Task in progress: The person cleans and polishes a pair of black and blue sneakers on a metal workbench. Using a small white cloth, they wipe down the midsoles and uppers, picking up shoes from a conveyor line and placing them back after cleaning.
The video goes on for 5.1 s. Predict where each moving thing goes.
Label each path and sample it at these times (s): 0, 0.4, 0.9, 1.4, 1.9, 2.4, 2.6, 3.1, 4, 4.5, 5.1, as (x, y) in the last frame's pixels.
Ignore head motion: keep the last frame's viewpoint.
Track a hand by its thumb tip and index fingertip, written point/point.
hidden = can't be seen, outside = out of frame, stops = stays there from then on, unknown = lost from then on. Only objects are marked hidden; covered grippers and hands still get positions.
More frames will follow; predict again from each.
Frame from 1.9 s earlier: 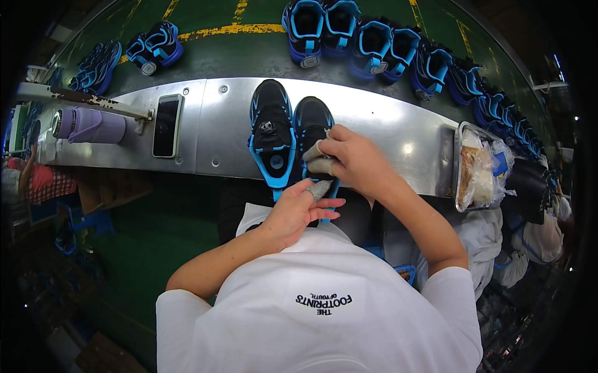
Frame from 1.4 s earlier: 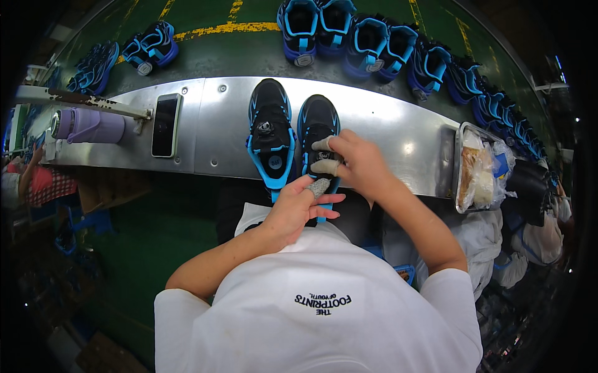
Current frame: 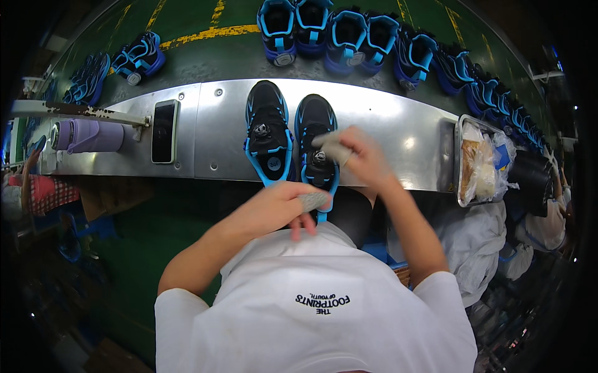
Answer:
black and blue sneaker: (268, 133) (281, 151) (287, 149) (290, 149) (299, 147) (303, 150) (308, 151) (310, 136) (180, 35) stops
black and blue sneaker: (318, 149) (325, 149) (325, 149) (325, 149) (325, 149) (325, 149) (325, 149) (358, 151) (217, 36) stops
black and blue sneaker: (278, 28) (278, 28) (278, 28) (278, 28) (278, 28) (278, 28) (278, 28) (278, 28) (273, 23) (304, 129) (316, 144)
black and blue sneaker: (312, 24) (312, 24) (312, 24) (312, 24) (312, 24) (312, 24) (312, 24) (312, 24) (310, 12) (355, 114) (363, 137)
black and blue sneaker: (346, 41) (346, 41) (346, 41) (346, 41) (346, 41) (346, 41) (346, 41) (348, 32) (364, 29) stops
black and blue sneaker: (378, 43) (378, 43) (378, 43) (378, 43) (378, 43) (378, 43) (378, 43) (383, 36) (397, 39) stops
left hand: (317, 199)/(324, 200) (268, 145)/(274, 121) (264, 131)/(268, 106) (287, 146)/(286, 113) (307, 134)/(291, 112) (313, 140)/(308, 121) (321, 139)/(323, 123) (344, 203)/(350, 188) (263, 16)/(263, 8) (315, 181)/(326, 166) (339, 153)/(348, 124)
right hand: (325, 155)/(319, 142) (253, 89)/(256, 71) (252, 84)/(256, 69) (262, 87)/(263, 73) (277, 81)/(279, 70) (280, 83)/(280, 75) (285, 81)/(286, 72) (326, 57)/(327, 43) (301, 26)/(294, 9) (364, 167)/(351, 150) (394, 139)/(389, 111)

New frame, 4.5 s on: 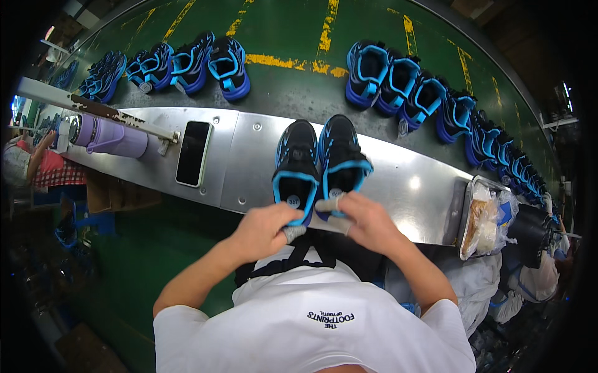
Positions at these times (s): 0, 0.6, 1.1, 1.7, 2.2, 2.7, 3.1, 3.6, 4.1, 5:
black and blue sneaker: (295, 173) (306, 192) (316, 191) (329, 189) (338, 196) (348, 204) (367, 214) (375, 210) (383, 205) (383, 205)
black and blue sneaker: (342, 166) (346, 187) (355, 192) (369, 195) (375, 197) (380, 203) (392, 205) stops
left hand: (289, 230)/(301, 217) (314, 207)/(323, 184) (319, 218)/(335, 213) (354, 233)/(356, 212) (362, 229)/(366, 203) (362, 226)/(372, 213) (382, 232)/(395, 218) (492, 294)/(500, 278) (552, 245)/(557, 224) unknown
right hand: (335, 222)/(324, 206) (368, 198)/(365, 173) (377, 219)/(368, 201) (386, 229)/(382, 209) (387, 227)/(386, 208) (401, 223)/(399, 210) (437, 230)/(434, 211) unknown

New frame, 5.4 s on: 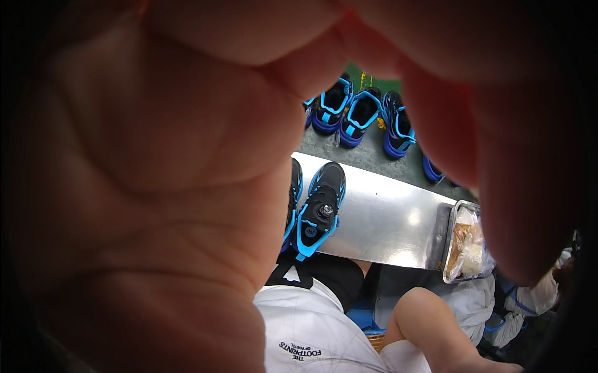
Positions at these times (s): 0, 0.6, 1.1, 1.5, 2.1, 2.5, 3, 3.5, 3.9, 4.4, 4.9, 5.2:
black and blue sneaker: (294, 196) (294, 196) (294, 196) (288, 191) (294, 196) (293, 197) (304, 199) (304, 199) (311, 204) (311, 207) (317, 207) (322, 207)
black and blue sneaker: (320, 210) (320, 210) (320, 210) (325, 202) (328, 206) (328, 207) (337, 207) (342, 207) (351, 210) (351, 210) (351, 210) (356, 212)
black and blue sneaker: hidden (314, 112) (351, 98) (364, 117) stops
black and blue sneaker: hidden (337, 105) (369, 104) (394, 125) stops
left hand: (326, 256)/(341, 182) (239, 157)/(263, 111) (279, 174)/(282, 163) (287, 207)/(294, 193) (288, 208)/(301, 189) (290, 208)/(300, 194) (332, 234)/(338, 233) (338, 237)/(344, 235) (309, 215)/(319, 199) (313, 214)/(319, 194) (310, 239)/(311, 225) (334, 260)/(343, 242)

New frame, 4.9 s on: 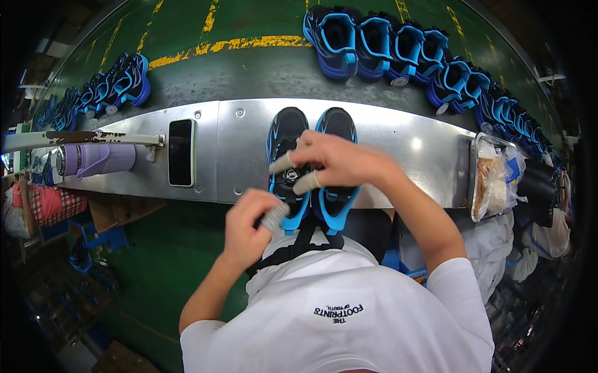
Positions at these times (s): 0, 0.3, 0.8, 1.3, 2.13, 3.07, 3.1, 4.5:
black and blue sneaker: (289, 170) (296, 167) (204, 57) (181, 60) stops
black and blue sneaker: (336, 170) (342, 168) (248, 52) (215, 47) stops
black and blue sneaker: (332, 42) (332, 42) (332, 42) (317, 31) (283, 171) (298, 172) (299, 168) (316, 164)
black and blue sneaker: (374, 47) (374, 47) (374, 47) (358, 55) (337, 174) (353, 180) (353, 176) (366, 168)
left hand: (285, 215)/(283, 197) (324, 233)/(333, 209) (231, 58)/(230, 69) (338, 68)/(330, 63) (295, 181)/(295, 160) (314, 214)/(319, 183) (316, 213)/(321, 181) (336, 197)/(339, 170)
right hand: (300, 184)/(279, 167) (301, 180)/(289, 164) (382, 84)/(381, 65) (355, 90)/(359, 86) (355, 177)/(343, 154) (352, 202)/(346, 172) (353, 202)/(347, 171) (368, 188)/(360, 174)

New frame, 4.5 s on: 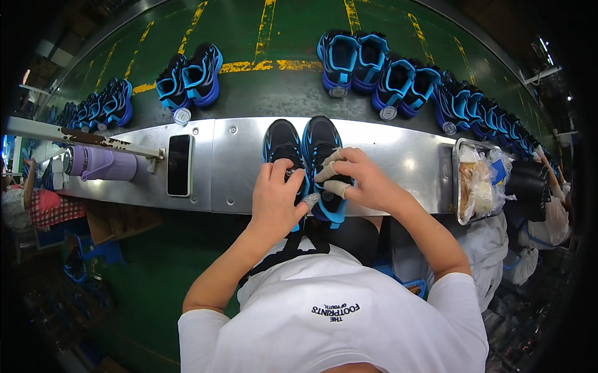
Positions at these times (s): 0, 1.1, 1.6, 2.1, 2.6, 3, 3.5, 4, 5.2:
black and blue sneaker: (284, 171) (283, 168) (292, 166) (293, 169) (287, 164) (290, 165) (291, 169) (297, 168) (302, 168)
black and blue sneaker: (324, 170) (323, 166) (332, 159) (335, 160) (319, 151) (324, 151) (333, 152) (346, 153) (362, 158)
left hand: (305, 200)/(305, 175) (292, 175)/(293, 162) (298, 173)/(303, 158) (301, 173)/(306, 155) (289, 164)/(290, 148) (297, 163)/(298, 150) (303, 166)/(303, 152) (307, 166)/(312, 150) (365, 189)/(370, 180)
right hand: (331, 190)/(323, 177) (332, 178)/(320, 165) (342, 171)/(332, 161) (342, 170)/(338, 154) (327, 162)/(315, 147) (330, 167)/(309, 152) (342, 163)/(331, 132) (348, 167)/(337, 143) (367, 172)/(360, 151)

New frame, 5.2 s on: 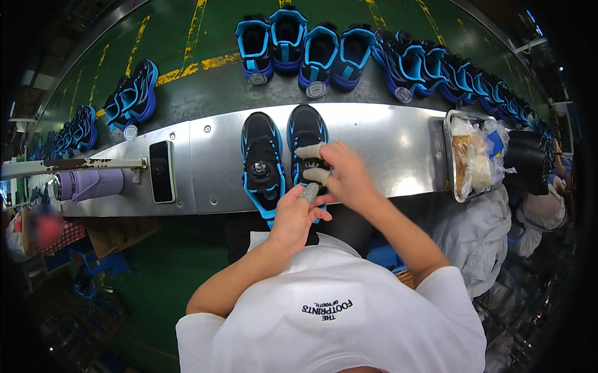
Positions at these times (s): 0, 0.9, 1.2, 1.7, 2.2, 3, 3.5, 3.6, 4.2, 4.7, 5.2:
black and blue sneaker: (263, 165) (263, 165) (263, 165) (263, 165) (273, 164) (283, 169) (287, 168) (289, 169) (294, 162) (145, 77) (165, 75)
black and blue sneaker: (309, 158) (329, 161) (336, 160) (322, 162) (312, 164) (323, 165) (323, 165) (323, 165) (337, 164) (183, 69) (194, 67)
black and blue sneaker: (255, 49) (255, 49) (255, 49) (255, 49) (255, 49) (255, 49) (255, 49) (255, 49) (255, 49) (255, 49) (233, 53)
black and blue sneaker: (288, 41) (288, 41) (288, 41) (288, 41) (288, 41) (288, 41) (288, 41) (288, 41) (288, 41) (288, 41) (270, 42)
black and blue sneaker: (319, 60) (319, 60) (319, 60) (319, 60) (319, 60) (319, 60) (319, 60) (319, 60) (300, 62) (351, 35) (333, 35)
black and blue sneaker: (353, 58) (353, 58) (353, 58) (353, 58) (353, 58) (353, 58) (353, 58) (353, 58) (338, 53) (389, 43) (368, 42)
left hand: (315, 196)/(323, 183) (329, 168)/(316, 162) (337, 177)/(335, 158) (322, 214)/(329, 202) (276, 181)/(270, 166) (284, 179)/(287, 163) (290, 225)/(297, 214) (291, 220)/(300, 212) (325, 203)/(322, 197) (167, 83)/(167, 91) (241, 74)/(238, 64)
right hand: (314, 176)/(300, 152) (325, 183)/(330, 132) (333, 183)/(334, 139) (327, 182)/(311, 150) (306, 155)/(304, 121) (268, 133)/(259, 107) (296, 182)/(271, 167) (297, 189)/(273, 175) (294, 90)/(305, 66) (360, 55)/(370, 41) (266, 68)/(255, 49)

